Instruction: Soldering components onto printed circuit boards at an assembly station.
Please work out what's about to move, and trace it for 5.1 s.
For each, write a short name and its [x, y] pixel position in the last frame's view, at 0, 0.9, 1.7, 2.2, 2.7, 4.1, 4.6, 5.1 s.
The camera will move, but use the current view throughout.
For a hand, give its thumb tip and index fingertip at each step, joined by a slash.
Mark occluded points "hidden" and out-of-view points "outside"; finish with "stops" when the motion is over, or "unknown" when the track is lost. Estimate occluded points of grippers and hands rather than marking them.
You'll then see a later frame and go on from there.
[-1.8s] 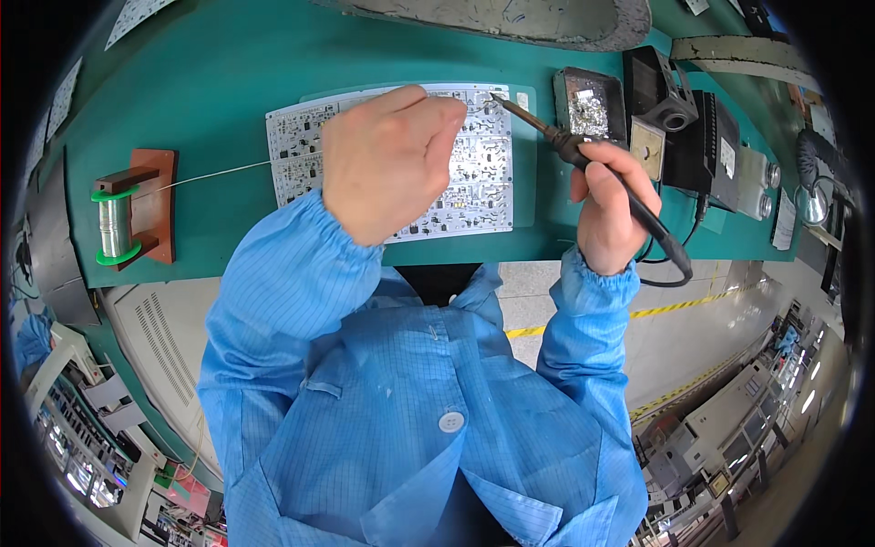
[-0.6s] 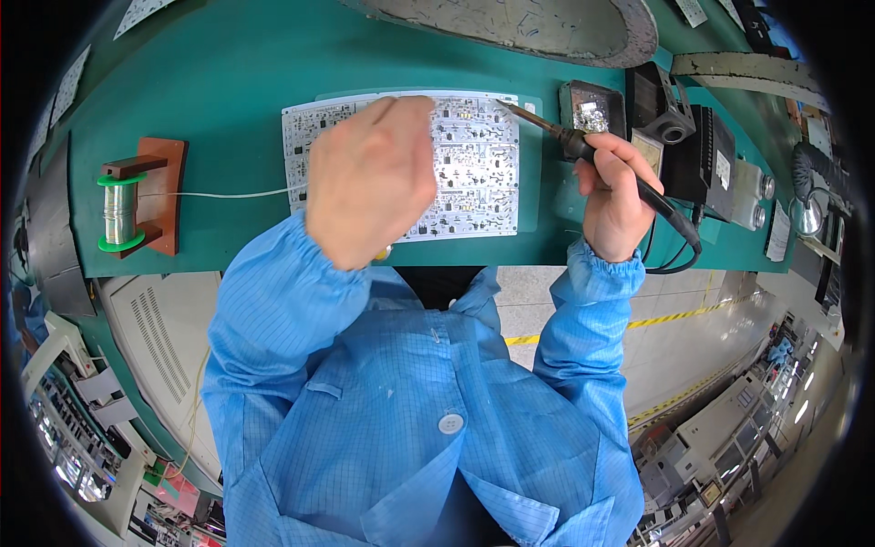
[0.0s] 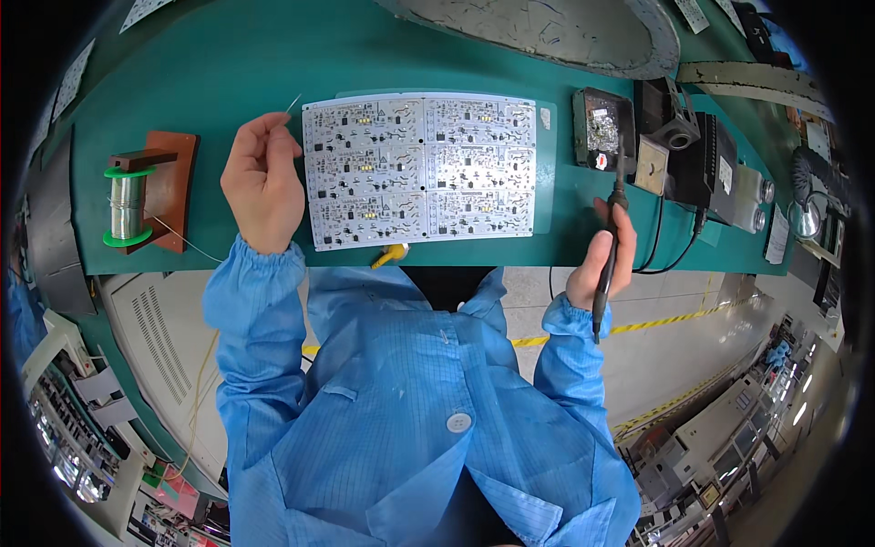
black soldering iron: [614, 227] [622, 224] [554, 279] [553, 280] [559, 280] [613, 223] stops
thin silver solder wire: [219, 258] [218, 259] [300, 222] [296, 214] [251, 259] [224, 266] stops
left hand: [277, 131]/[285, 118] [286, 127]/[286, 126] [458, 213]/[444, 226] [459, 212]/[454, 218] [352, 180]/[358, 172] [267, 140]/[272, 127] stops
right hand: [608, 233]/[619, 205] [607, 228]/[626, 202] [545, 282]/[547, 262] [545, 281]/[548, 261] [551, 279]/[554, 258] [600, 216]/[614, 192] stops

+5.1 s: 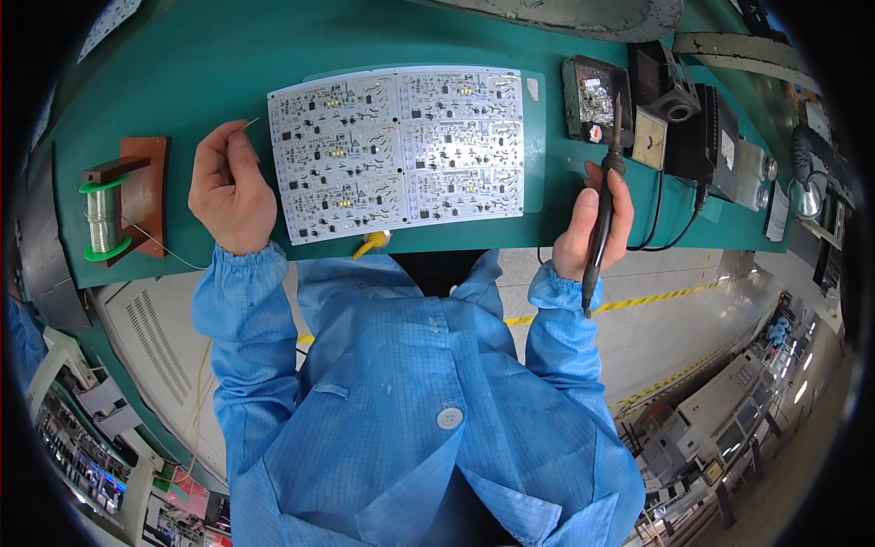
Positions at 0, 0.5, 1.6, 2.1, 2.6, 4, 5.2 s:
black soldering iron: [607, 196] [605, 200] [604, 200] [605, 198] [609, 196] [621, 193] [594, 177]
thin silver solder wire: [201, 268] [200, 267] [197, 269] [194, 272] [185, 279] [176, 284] [178, 280]
left hand: [239, 136]/[241, 124] [238, 135]/[240, 123] [248, 134]/[248, 135] [251, 133]/[250, 136] [257, 131]/[254, 138] [265, 133]/[267, 143] [270, 131]/[265, 139]
right hand: [588, 194]/[611, 171] [585, 193]/[610, 172] [582, 196]/[608, 175] [581, 193]/[607, 172] [587, 188]/[615, 170] [607, 187]/[620, 167] [580, 174]/[597, 147]

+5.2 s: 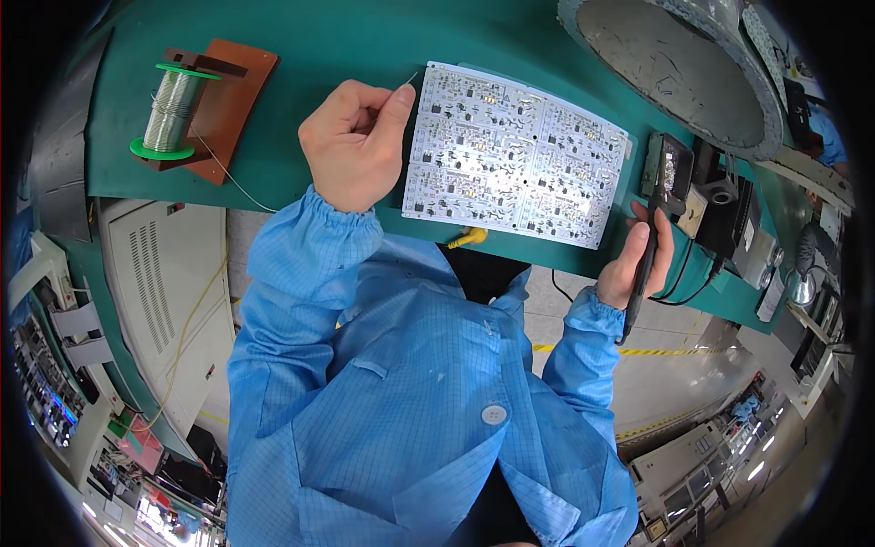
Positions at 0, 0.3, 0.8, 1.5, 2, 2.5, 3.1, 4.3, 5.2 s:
black soldering iron: [652, 232] [645, 224] [639, 221] [682, 269] [663, 261] [656, 275] [662, 270] [670, 262] [659, 245]
white circuit board panel with components: [528, 156] [528, 156] [523, 156] [596, 253] [570, 253] [583, 284] [619, 292] [629, 274] [639, 266]
left hand: [405, 95]/[394, 101] [398, 85]/[398, 80] [414, 104]/[412, 98] [499, 227]/[468, 200] [493, 191]/[489, 131] [567, 265]/[572, 197] [613, 281]/[655, 263] [602, 271]/[679, 242] [609, 317]/[654, 307]
right hand: [644, 227]/[659, 209] [628, 210]/[654, 195] [607, 201]/[645, 185] [663, 276]/[689, 246] [613, 260]/[652, 255] [603, 264]/[647, 268] [630, 269]/[650, 265] [637, 251]/[663, 252] [623, 237]/[656, 240]

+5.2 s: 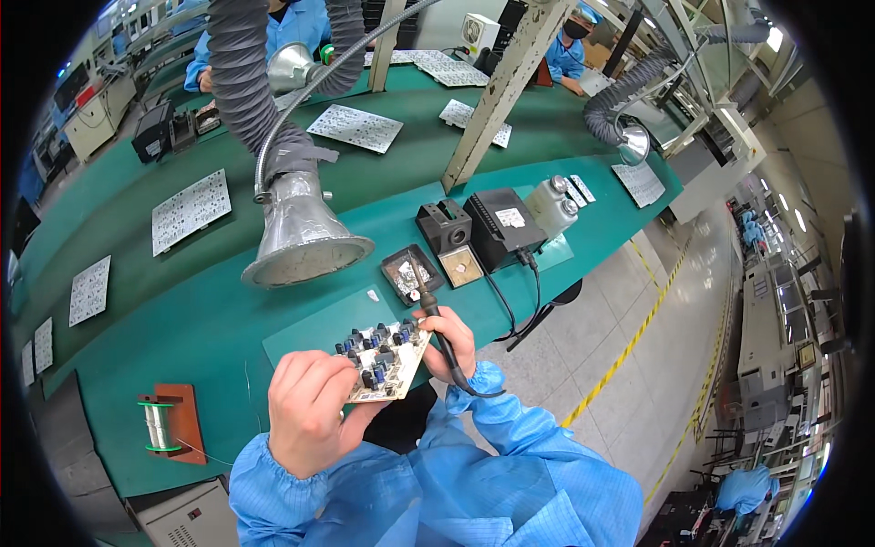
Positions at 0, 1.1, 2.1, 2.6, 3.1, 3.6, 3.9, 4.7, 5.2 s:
black soldering iron: [433, 320] [719, 265] [430, 327] [432, 329] [431, 330] [430, 331] [429, 328] [421, 336] [420, 337]
white circuit board panel with components: [383, 358] [393, 357] [381, 365] [377, 366] [379, 367] [377, 367] [370, 366] [349, 367] [347, 368]
right hand: [413, 341]/[423, 323] [715, 229]/[718, 220] [404, 353]/[418, 328] [406, 352]/[421, 332] [406, 351]/[419, 333] [405, 352]/[418, 334] [404, 350]/[418, 333] [395, 358]/[411, 341] [392, 356]/[408, 340]

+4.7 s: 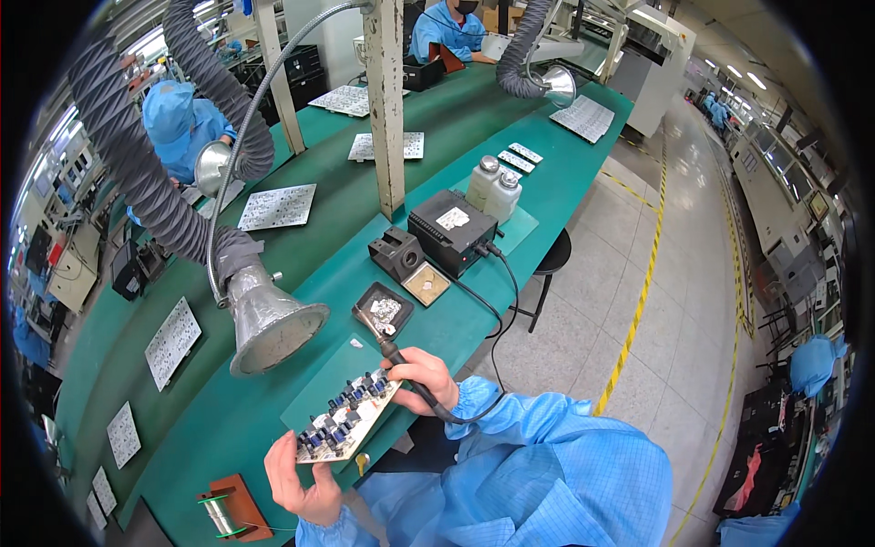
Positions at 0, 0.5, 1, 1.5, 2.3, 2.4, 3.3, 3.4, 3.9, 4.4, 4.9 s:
black soldering iron: [402, 366] [402, 367] [398, 360] hidden hidden hidden [399, 362] [400, 361] [414, 359] [414, 353] [409, 353]

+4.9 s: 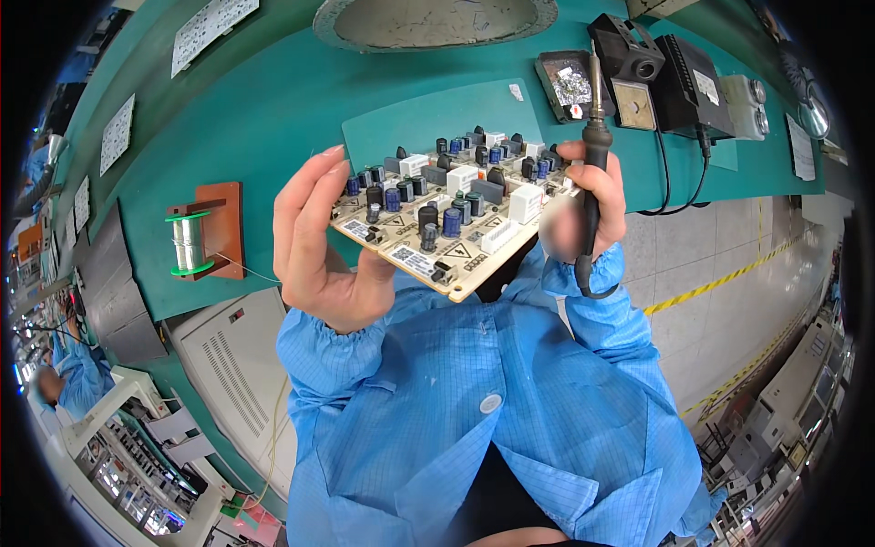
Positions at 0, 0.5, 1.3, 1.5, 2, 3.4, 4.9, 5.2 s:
black soldering iron: [595, 164] [604, 171] [595, 170] [595, 164] [589, 170] [667, 114] stops
white circuit board panel with components: [454, 205] [482, 213] [485, 194] [491, 191] [480, 197] [411, 140] stops
left hand: [408, 233]/[336, 162] [432, 236]/[347, 168] [446, 224]/[399, 167] [451, 238]/[453, 201] [451, 232]/[438, 198] [333, 176]/[336, 148] [332, 218]/[298, 181] [342, 213]/[294, 157]
right hand: [540, 183]/[573, 167] [551, 190]/[582, 177] [554, 179]/[580, 174] [547, 178]/[578, 169] [544, 184]/[574, 173] [611, 120]/[596, 101] [505, 194]/[499, 176] [585, 240]/[572, 213]

